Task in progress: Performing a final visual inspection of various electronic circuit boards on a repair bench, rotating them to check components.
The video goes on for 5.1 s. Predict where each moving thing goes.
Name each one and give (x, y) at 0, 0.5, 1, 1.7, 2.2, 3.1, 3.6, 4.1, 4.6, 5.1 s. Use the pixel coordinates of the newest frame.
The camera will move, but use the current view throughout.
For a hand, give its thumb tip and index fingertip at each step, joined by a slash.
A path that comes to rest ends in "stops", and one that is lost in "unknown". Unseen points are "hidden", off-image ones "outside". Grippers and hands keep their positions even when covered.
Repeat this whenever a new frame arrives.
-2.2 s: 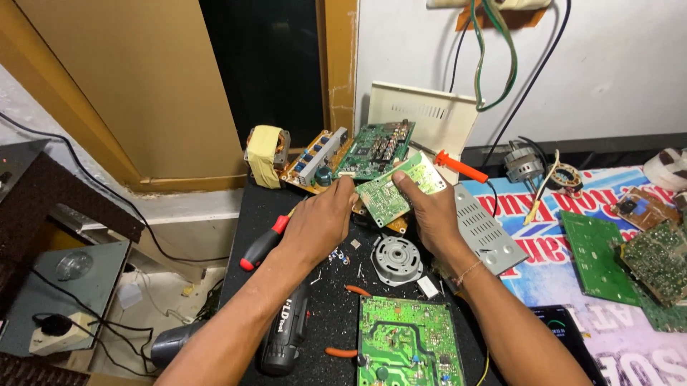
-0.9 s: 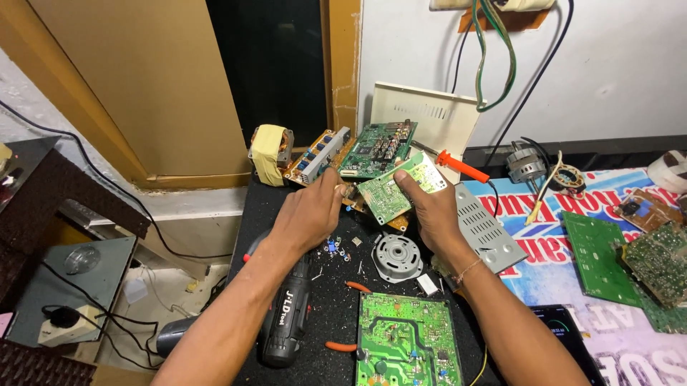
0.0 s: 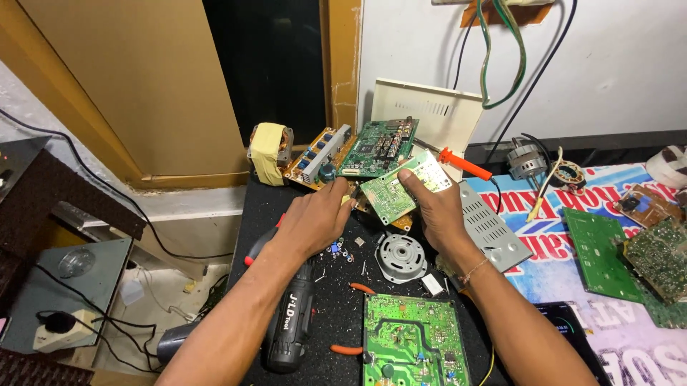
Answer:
yellow-handled cutting pliers: (346, 199) (346, 190) (352, 190) (355, 192) (353, 193) (349, 193) (349, 188) (348, 184) (356, 194) hidden
left hand: (351, 203)/(342, 199) (349, 189)/(349, 190) (352, 191)/(354, 191) (356, 195)/(351, 196) (355, 196)/(351, 198) (351, 196)/(351, 192) (351, 192)/(347, 188) (350, 188)/(349, 182) (360, 198)/(353, 193) (361, 196)/(352, 196)

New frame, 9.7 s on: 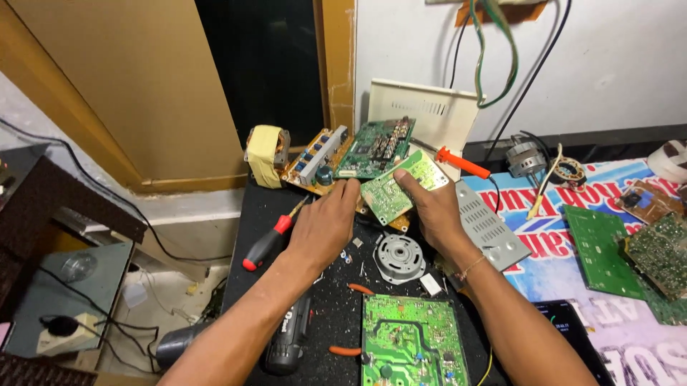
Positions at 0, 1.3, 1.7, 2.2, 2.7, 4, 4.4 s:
left hand: (351, 200)/(354, 199) (360, 201)/(355, 201) (358, 202)/(354, 203) (357, 202)/(355, 201) (355, 203)/(355, 201) (366, 199)/(340, 186) (353, 197)/(341, 184)

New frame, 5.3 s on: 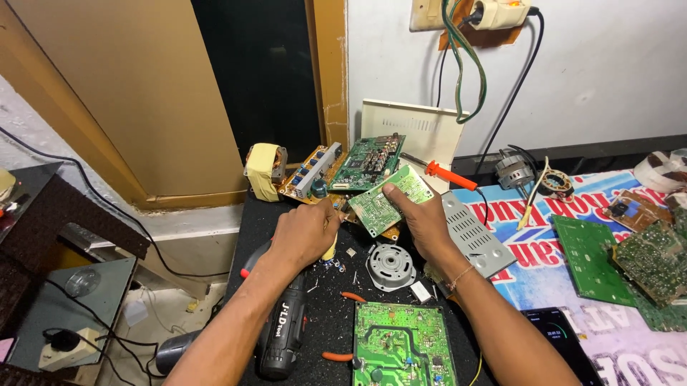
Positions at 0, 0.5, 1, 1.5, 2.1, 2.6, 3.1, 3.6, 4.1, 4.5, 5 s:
yellow-handled cutting pliers: (332, 236) (331, 236) (333, 234) (334, 228) (334, 214) (325, 225) (335, 214) (339, 219) (341, 217) (344, 214) hidden
left hand: (337, 217)/(325, 224) (329, 217)/(324, 222) (329, 215)/(323, 218) (331, 210)/(327, 214) (318, 191)/(322, 199) (330, 202)/(335, 211) (345, 216)/(340, 204) (349, 220)/(346, 211) (347, 214)/(348, 219) stops

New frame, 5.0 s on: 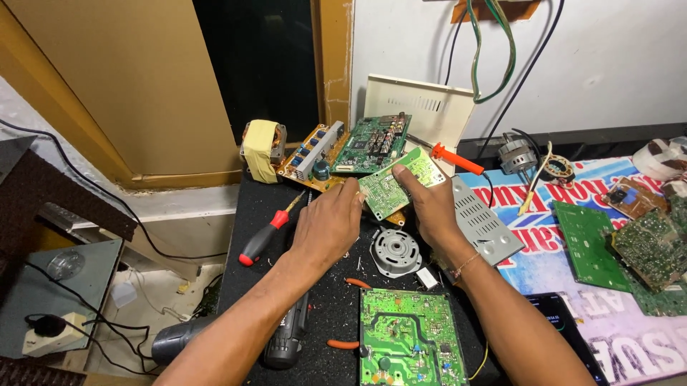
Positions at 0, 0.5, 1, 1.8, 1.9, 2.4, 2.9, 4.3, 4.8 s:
yellow-handled cutting pliers: hidden hidden hidden (359, 228) (354, 229) (347, 230) (348, 232) (351, 202) hidden
left hand: (359, 197)/(355, 201) (362, 199)/(357, 200) (364, 200)/(360, 201) (373, 223)/(368, 225) (367, 223)/(365, 229) (355, 229)/(357, 222) (356, 234)/(354, 223) (362, 198)/(350, 201) (366, 196)/(354, 201)

